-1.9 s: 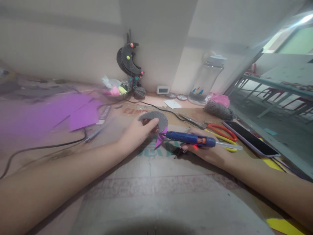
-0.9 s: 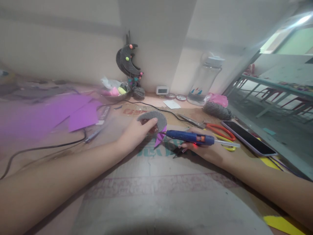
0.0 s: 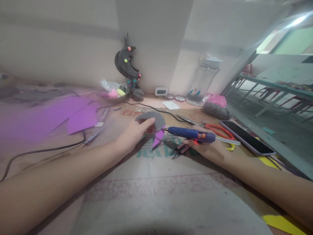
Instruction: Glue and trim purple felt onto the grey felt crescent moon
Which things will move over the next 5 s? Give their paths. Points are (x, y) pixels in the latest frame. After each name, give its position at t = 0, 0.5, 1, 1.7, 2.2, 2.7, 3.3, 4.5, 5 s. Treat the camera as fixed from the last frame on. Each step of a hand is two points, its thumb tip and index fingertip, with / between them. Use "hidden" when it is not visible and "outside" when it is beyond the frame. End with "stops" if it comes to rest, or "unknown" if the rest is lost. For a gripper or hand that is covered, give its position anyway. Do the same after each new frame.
blue hot glue gun: (192, 135) (192, 135) (193, 135) (194, 134) (193, 134) (193, 134) (192, 134) (192, 132) (199, 119)
right hand: (181, 140)/(186, 140) (181, 140)/(184, 139) (181, 140)/(184, 138) (184, 139)/(185, 132) (183, 139)/(185, 138) (183, 139)/(186, 138) (183, 139)/(188, 140) (184, 137)/(188, 138) (191, 124)/(192, 130)

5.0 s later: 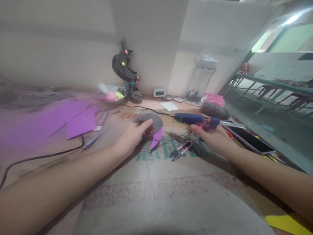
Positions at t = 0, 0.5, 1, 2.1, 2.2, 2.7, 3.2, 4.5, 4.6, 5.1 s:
grey and purple crescent moon: (157, 123) (158, 125) (158, 125) (160, 127) (161, 127) (164, 130) (163, 129) stops
blue hot glue gun: (197, 120) (182, 95) hidden (181, 101) stops
left hand: (154, 120)/(154, 127) (156, 121)/(153, 130) (154, 121)/(152, 131) (156, 124)/(155, 131) (157, 124)/(156, 130) (160, 128)/(159, 128) (160, 126)/(159, 129) (164, 136)/(155, 144) stops
right hand: (190, 125)/(191, 131) (181, 101)/(182, 101) unknown

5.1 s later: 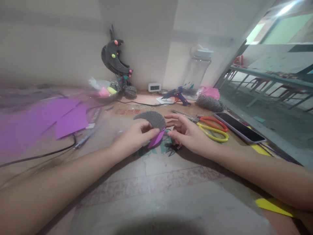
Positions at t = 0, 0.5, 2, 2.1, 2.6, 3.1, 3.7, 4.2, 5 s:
grey and purple crescent moon: (158, 121) (159, 123) (162, 123) (160, 125) (158, 124) (158, 123) (161, 123) (163, 122) (165, 124)
left hand: (160, 129)/(152, 138) (160, 131)/(152, 140) (164, 134)/(155, 141) (164, 134)/(154, 142) (162, 131)/(151, 142) (162, 129)/(148, 139) (160, 125)/(154, 134) (163, 130)/(155, 138) (163, 134)/(156, 141)
right hand: (167, 132)/(164, 119) (167, 132)/(166, 134) (166, 129)/(167, 132) (165, 131)/(165, 134) (166, 131)/(163, 130) (166, 132)/(165, 137) (167, 128)/(168, 136) (167, 127)/(168, 132) (165, 133)/(172, 139)

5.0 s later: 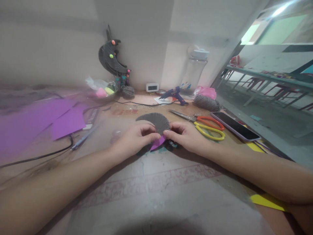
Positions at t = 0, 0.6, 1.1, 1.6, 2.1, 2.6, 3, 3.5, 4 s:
grey and purple crescent moon: (162, 123) (162, 122) (162, 121) (163, 119) (162, 120) (157, 124) (157, 121) (152, 119) (152, 119)
left hand: (160, 134)/(154, 141) (157, 134)/(154, 142) (163, 133)/(157, 141) (158, 138)/(158, 142) (165, 138)/(157, 144) (154, 122)/(151, 131) (153, 120)/(152, 127) (149, 116)/(145, 127) (150, 117)/(146, 128)
right hand: (162, 132)/(169, 139) (166, 126)/(170, 137) (165, 126)/(170, 135) (166, 125)/(169, 133) (165, 126)/(169, 136) (170, 122)/(168, 121) (158, 136)/(156, 141) (161, 151)/(163, 151) (163, 143)/(159, 144)

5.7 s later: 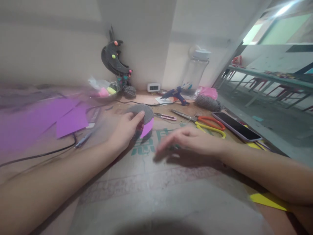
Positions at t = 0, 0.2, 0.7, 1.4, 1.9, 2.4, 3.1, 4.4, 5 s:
grey and purple crescent moon: (148, 115) (148, 115) (152, 117) (159, 122) (158, 121) (152, 119) (139, 111) (144, 113) (148, 115)
left hand: (145, 113)/(142, 122) (145, 113)/(142, 122) (150, 115)/(144, 127) (156, 123)/(156, 129) (158, 125)/(152, 132) (160, 126)/(161, 130) (147, 113)/(146, 121) (148, 117)/(145, 127) (149, 116)/(147, 126)
right hand: (171, 135)/(156, 150) (161, 163)/(148, 144) (164, 136)/(169, 146) (163, 132)/(161, 134) (164, 131)/(164, 134) (163, 138)/(162, 134) (199, 113)/(199, 116) (198, 96)/(196, 101) (174, 102)/(177, 97)

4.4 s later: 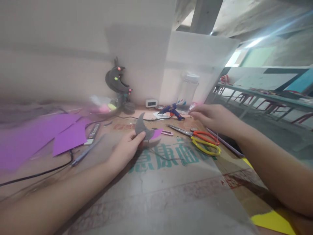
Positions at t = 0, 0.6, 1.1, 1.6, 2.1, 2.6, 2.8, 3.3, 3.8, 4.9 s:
blue hot glue gun: (171, 110) (171, 110) (183, 109) (184, 139) (181, 143) (180, 144) (180, 144) (180, 144) (180, 144) (181, 141)
right hand: (191, 114)/(189, 118) (170, 117)/(173, 111) (179, 117)/(178, 119) (176, 144)/(178, 145) (173, 150)/(179, 149) (172, 151)/(177, 150) (172, 150)/(179, 150) (173, 150)/(180, 150) (173, 149)/(179, 149) (175, 145)/(181, 146)

